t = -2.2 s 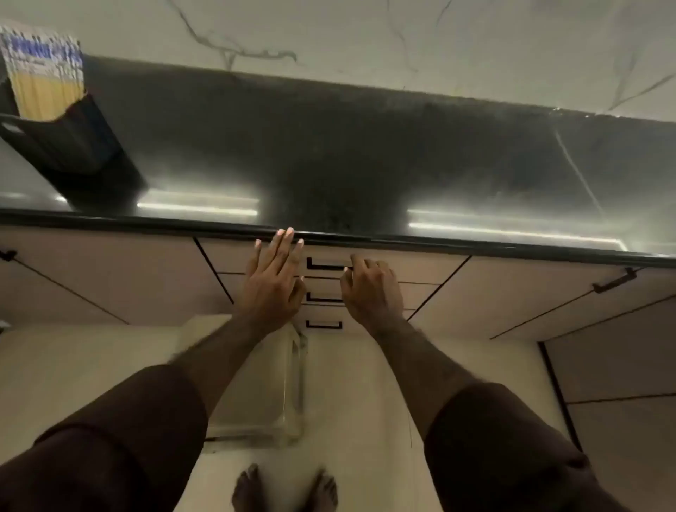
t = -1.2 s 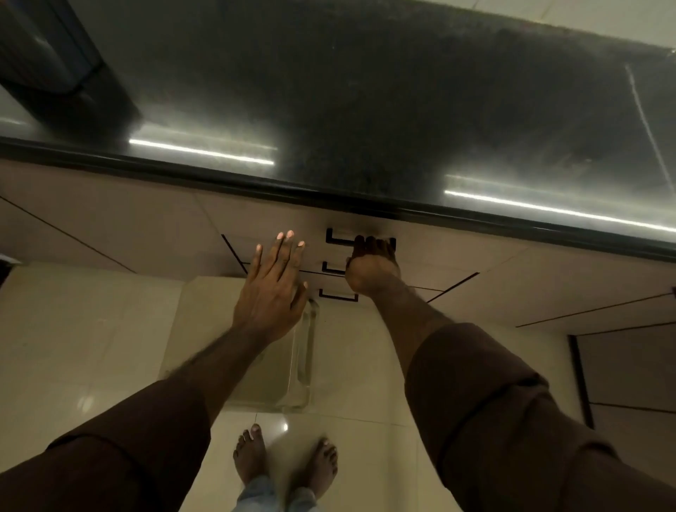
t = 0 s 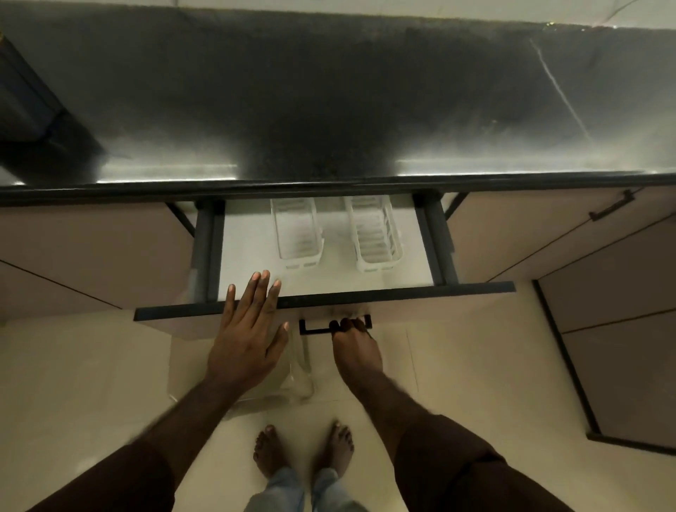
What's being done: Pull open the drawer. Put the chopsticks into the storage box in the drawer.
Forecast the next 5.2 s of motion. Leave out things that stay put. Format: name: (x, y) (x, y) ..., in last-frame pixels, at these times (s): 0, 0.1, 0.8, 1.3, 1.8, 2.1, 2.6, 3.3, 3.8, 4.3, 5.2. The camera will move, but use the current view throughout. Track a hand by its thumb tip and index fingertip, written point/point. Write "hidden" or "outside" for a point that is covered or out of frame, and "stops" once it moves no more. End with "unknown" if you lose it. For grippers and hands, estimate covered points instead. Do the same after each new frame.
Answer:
kitchen drawer with black handle: (327, 264) (329, 267) (331, 292) (337, 300) (356, 284) stops
left hand: (285, 323)/(273, 279) (284, 331)/(274, 286) (294, 442)/(281, 386) (295, 479)/(273, 417) (225, 485)/(192, 416) outside/(16, 445) outside outside outside outside outside
right hand: (335, 343)/(332, 324) (339, 348)/(333, 331) (344, 436)/(340, 413) (349, 469)/(345, 440) (264, 474)/(276, 461) (130, 500)/(164, 447) outside outside outside outside outside

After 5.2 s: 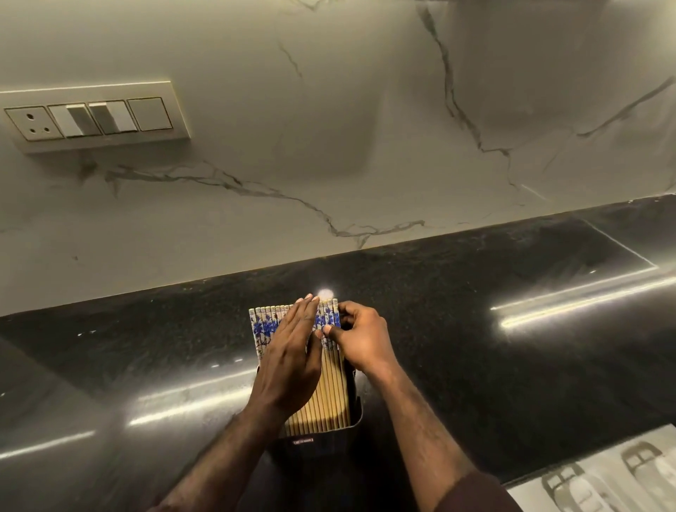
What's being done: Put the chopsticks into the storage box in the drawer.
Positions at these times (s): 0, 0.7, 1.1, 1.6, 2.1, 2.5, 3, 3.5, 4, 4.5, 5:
bunch of blue-patterned wooden chopsticks: (340, 361) (339, 356) (327, 314) (331, 315) (396, 385) outside outside outside outside outside outside
left hand: (318, 332)/(314, 293) (342, 311)/(344, 295) (315, 251)/(320, 239) (329, 268)/(339, 264) (407, 332)/(416, 326) outside outside outside outside outside outside
right hand: (324, 327)/(325, 306) (335, 326)/(334, 305) (334, 356)/(326, 340) (344, 359)/(332, 348) (409, 481)/(390, 475) outside outside outside outside outside outside

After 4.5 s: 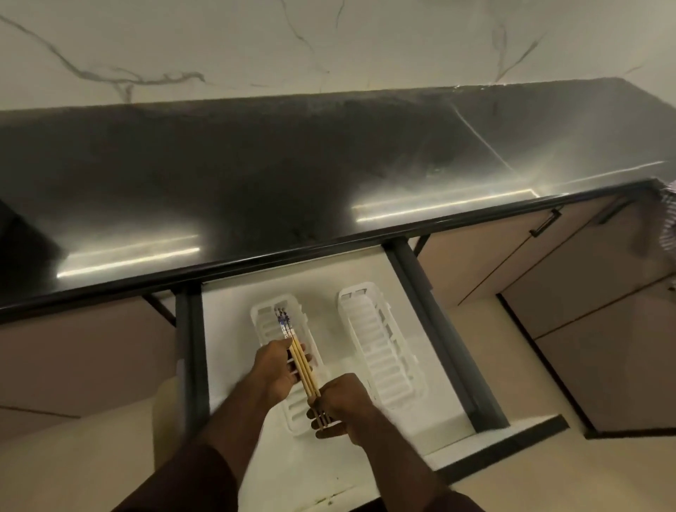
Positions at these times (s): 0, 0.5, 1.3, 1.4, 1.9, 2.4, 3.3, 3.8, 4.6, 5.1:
bunch of blue-patterned wooden chopsticks: (302, 366) (301, 362) (305, 359) (305, 359) (305, 358) (307, 341) stops
left hand: (293, 341)/(307, 347) (296, 345)/(307, 347) (294, 342)/(307, 346) (294, 339)/(308, 344) (294, 344)/(304, 344) (275, 333)/(283, 334) outside unknown
right hand: (314, 401)/(310, 408) (307, 389)/(314, 389) (308, 385)/(311, 383) (305, 386)/(310, 382) (319, 376)/(314, 368) (307, 363)/(305, 348) outside outside outside outside

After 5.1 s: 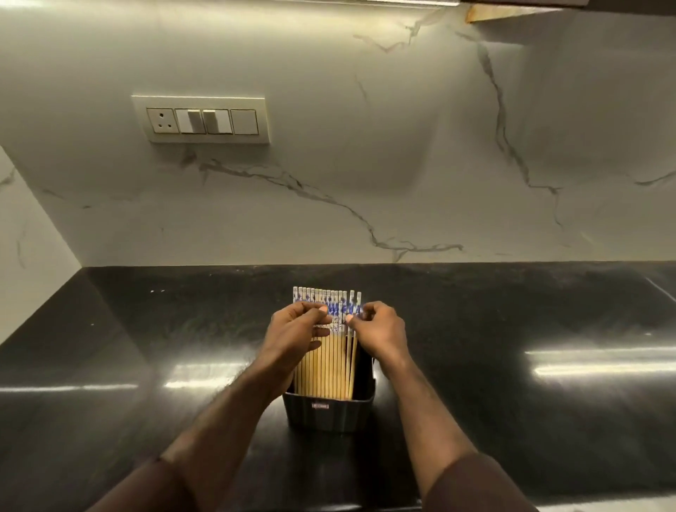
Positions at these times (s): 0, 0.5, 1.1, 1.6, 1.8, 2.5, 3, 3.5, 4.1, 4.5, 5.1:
bunch of blue-patterned wooden chopsticks: (352, 352) (350, 347) (349, 322) (319, 285) (322, 316) outside hidden hidden outside outside outside
left hand: (320, 308)/(329, 309) (327, 307)/(331, 303) (358, 309)/(366, 302) (322, 260)/(330, 251) (328, 284)/(339, 271) outside unknown
right hand: (349, 315)/(361, 306) (340, 311)/(341, 313) (349, 279)/(344, 278) (341, 331)/(323, 329) (328, 367)/(312, 360) outside unknown

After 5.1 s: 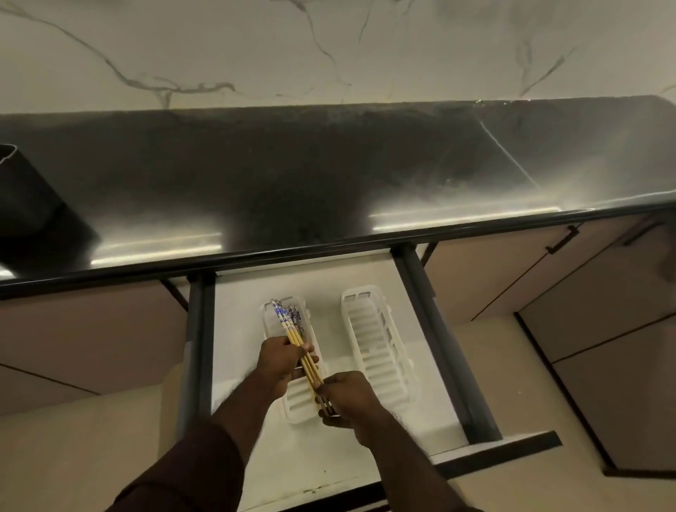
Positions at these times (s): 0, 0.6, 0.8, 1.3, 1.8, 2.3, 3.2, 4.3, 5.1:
left hand: (305, 349)/(309, 349) (300, 356)/(305, 352) (298, 353)/(296, 350) (300, 347)/(283, 346) (301, 346)/(281, 342) (303, 347)/(279, 332) (307, 352)/(291, 338) (300, 341)/(302, 332) (74, 354)/(99, 353)
right hand: (316, 386)/(316, 393) (310, 373)/(304, 378) (308, 374)/(304, 379) (312, 379)/(309, 380) (314, 381)/(310, 383) (315, 380)/(311, 382) (319, 388)/(313, 387) (326, 367)/(316, 356) (169, 365)/(153, 367)

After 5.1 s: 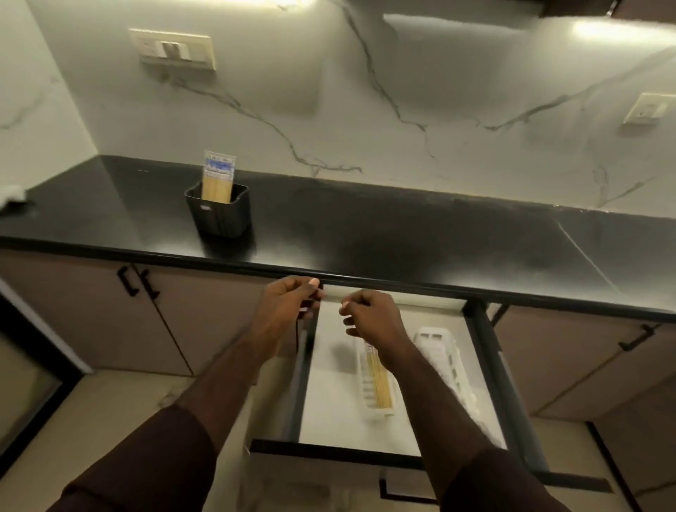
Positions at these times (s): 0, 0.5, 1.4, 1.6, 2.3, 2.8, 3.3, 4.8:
bunch of blue-patterned wooden chopsticks: hidden hidden hidden hidden (225, 186) (219, 168) (209, 140) (292, 274)
left hand: (315, 283)/(321, 288) (92, 198)/(103, 195) (180, 155)/(185, 154) (196, 156)/(200, 155) (207, 163)/(211, 163) (215, 163)/(218, 154) (211, 142)/(216, 137) (296, 261)/(304, 253)
right hand: (349, 304)/(340, 305) (135, 206)/(131, 205) (214, 159)/(214, 159) (225, 163)/(226, 162) (227, 168)/(226, 167) (219, 150)/(220, 152) (207, 118)/(206, 116) (269, 332)/(268, 328)

